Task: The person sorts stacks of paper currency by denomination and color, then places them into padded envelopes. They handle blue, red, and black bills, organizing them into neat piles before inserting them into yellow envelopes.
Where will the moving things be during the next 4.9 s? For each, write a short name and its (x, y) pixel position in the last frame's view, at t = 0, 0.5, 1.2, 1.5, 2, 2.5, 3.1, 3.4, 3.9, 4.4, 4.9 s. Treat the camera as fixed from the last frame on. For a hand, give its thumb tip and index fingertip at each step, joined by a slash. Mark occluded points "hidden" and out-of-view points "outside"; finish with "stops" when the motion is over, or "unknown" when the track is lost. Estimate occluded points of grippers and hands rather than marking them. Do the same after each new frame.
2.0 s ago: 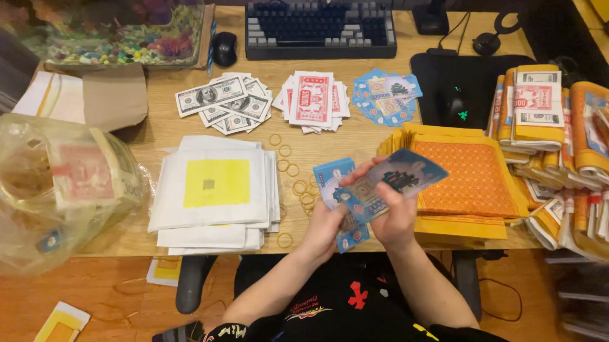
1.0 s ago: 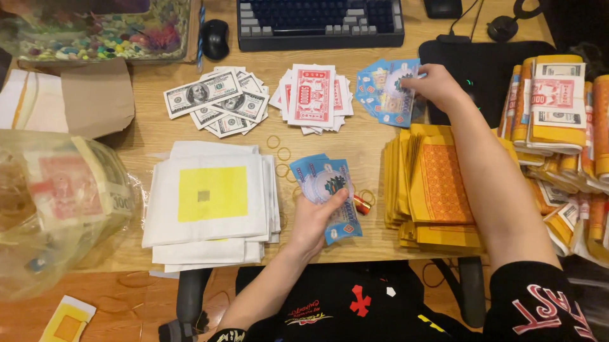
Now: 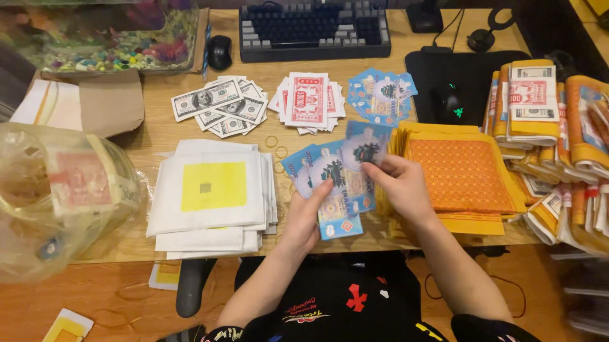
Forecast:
stack of blue banknotes: (324, 193) (320, 192) (319, 194) (329, 195) (333, 198) (335, 200) (303, 184) (287, 182) (311, 182) (316, 179) (321, 187)
few blue banknotes: (363, 163) (361, 197) (365, 202) (384, 192) (386, 196) (409, 189) (349, 181) (332, 187) (398, 91) (384, 101) (384, 101)
left hand: (333, 179)/(330, 168) (349, 194)/(338, 179) (353, 193)/(342, 180) (355, 191)/(352, 181) (354, 193)/(351, 188) (352, 201)/(348, 187) (337, 188)/(333, 187) (322, 182)/(305, 168) (325, 177)/(321, 166) (330, 174)/(325, 165) (332, 180)/(335, 172)
right hand: (359, 167)/(358, 159) (348, 197)/(357, 181) (356, 212)/(362, 195) (372, 187)/(375, 179) (377, 184)/(386, 171) (392, 189)/(393, 166) (344, 192)/(334, 189) (341, 186)/(337, 171) (408, 77)/(405, 75) (373, 72)/(370, 81) (345, 178)/(349, 168)

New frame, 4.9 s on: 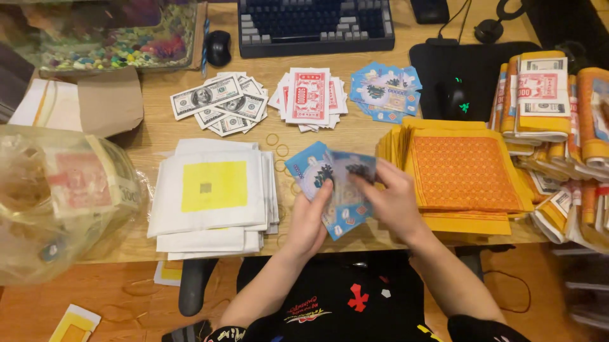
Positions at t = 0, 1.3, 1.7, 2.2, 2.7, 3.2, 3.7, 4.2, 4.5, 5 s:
stack of blue banknotes: (322, 186) (326, 198) (331, 201) (335, 203) (338, 204) (338, 204) (342, 205) (339, 202) (341, 203) (342, 207)
few blue banknotes: (353, 182) (374, 208) (395, 194) (399, 199) (416, 192) (396, 199) (428, 192) (394, 207) (394, 208) (384, 205)
left hand: (333, 179)/(336, 170) (361, 197)/(352, 195) (350, 190)/(351, 184) (351, 194)/(350, 189) (364, 204)/(362, 198) (363, 203)/(360, 198) (358, 198)/(363, 189) (361, 199)/(366, 188) (358, 200)/(362, 188) (358, 203)/(357, 190)
right hand: (347, 177)/(351, 167) (361, 214)/(368, 200) (393, 190)/(400, 180) (386, 191)/(403, 182) (415, 187)/(407, 166) (388, 193)/(402, 180) (432, 187)/(435, 166) (363, 212)/(359, 189) (368, 214)/(360, 187) (372, 209)/(355, 193)

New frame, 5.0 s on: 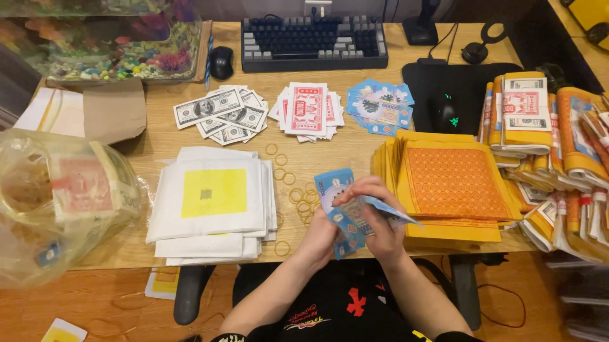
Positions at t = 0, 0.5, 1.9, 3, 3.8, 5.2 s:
stack of blue banknotes: (340, 211) (333, 204) (334, 196) (276, 179) (302, 182) (312, 186)
few blue banknotes: (381, 209) (377, 220) (362, 231) (336, 174) (382, 107) (382, 107)
black mouse with green logo: (447, 112) (447, 112) (447, 112) (447, 112) hidden (436, 100)
left hand: (355, 208)/(355, 195) (349, 201)/(355, 193) (349, 200)/(357, 190) (305, 175)/(295, 165) (319, 175)/(308, 158) (326, 182)/(322, 168)
right hand: (369, 208)/(354, 194) (339, 213)/(332, 206) (329, 219)/(317, 214) (370, 168)/(366, 160) (401, 77)/(413, 67) (430, 108)/(435, 88)

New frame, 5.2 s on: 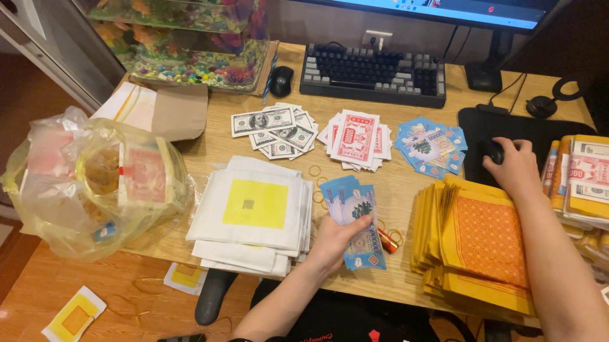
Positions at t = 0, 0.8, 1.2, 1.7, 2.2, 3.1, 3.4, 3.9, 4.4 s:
stack of blue banknotes: (354, 219) (358, 221) (359, 224) (360, 226) stops
black mouse with green logo: (494, 153) (503, 155) (502, 156) (502, 155) (501, 154) (508, 156) (508, 157) (503, 154) (501, 154)
right hand: (486, 159)/(494, 139) (487, 164)/(507, 141) (488, 162)/(507, 140) (490, 163)/(510, 140) (489, 163)/(509, 142) (495, 163)/(519, 142) (495, 163)/(518, 143) (492, 164)/(509, 141) (491, 164)/(508, 141)

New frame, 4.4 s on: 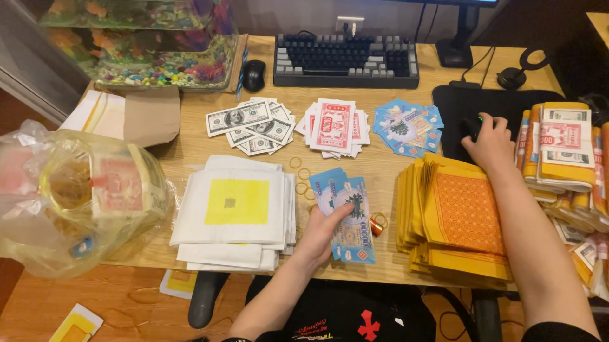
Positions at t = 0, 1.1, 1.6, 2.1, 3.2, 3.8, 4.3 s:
stack of blue banknotes: (345, 215) (349, 215) (349, 214) (360, 230) (354, 232) stops
few blue banknotes: hidden hidden hidden hidden (406, 245) (442, 246) (418, 252)
black mouse with green logo: (476, 128) (477, 128) (476, 126) (489, 141) stops
left hand: (352, 206)/(353, 192) (355, 208)/(356, 193) (355, 206)/(354, 191) (374, 217)/(368, 204) (379, 235)/(375, 221) (371, 228)/(378, 229) (375, 232)/(380, 236)
right hand: (467, 139)/(481, 115) (469, 139)/(483, 116) (464, 132)/(476, 111) (355, 242)/(378, 183) (392, 251)/(410, 232) (433, 242)/(460, 227) (404, 249)/(426, 220)

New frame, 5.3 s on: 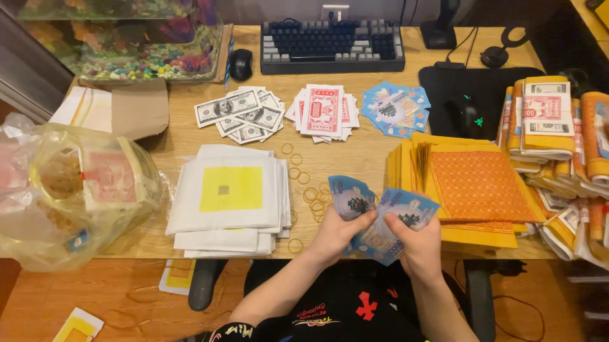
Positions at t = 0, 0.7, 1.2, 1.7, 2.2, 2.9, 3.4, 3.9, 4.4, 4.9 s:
stack of blue banknotes: (354, 210) (365, 210) (361, 209) (352, 209) (362, 213) (366, 210) (357, 211) (331, 198) (300, 187) (320, 187)
few blue banknotes: (397, 223) (414, 220) (412, 214) (455, 223) (402, 240) (381, 252) (417, 222) (373, 223) (352, 201) (441, 76)
left hand: (381, 216)/(374, 209) (391, 223)/(384, 215) (389, 221)/(381, 208) (367, 204)/(372, 211) (372, 215)/(384, 209) (370, 222)/(369, 223) (376, 210)/(379, 210) (357, 213)/(350, 224) (336, 192)/(326, 172) (330, 179)/(337, 177)
right hand: (381, 214)/(405, 199) (405, 202)/(421, 200) (407, 212)/(399, 184) (454, 217)/(454, 198) (386, 239)/(384, 215) (368, 244)/(359, 225) (395, 221)/(389, 208) (359, 234)/(349, 235) (355, 233)/(355, 216) (466, 88)/(473, 81)

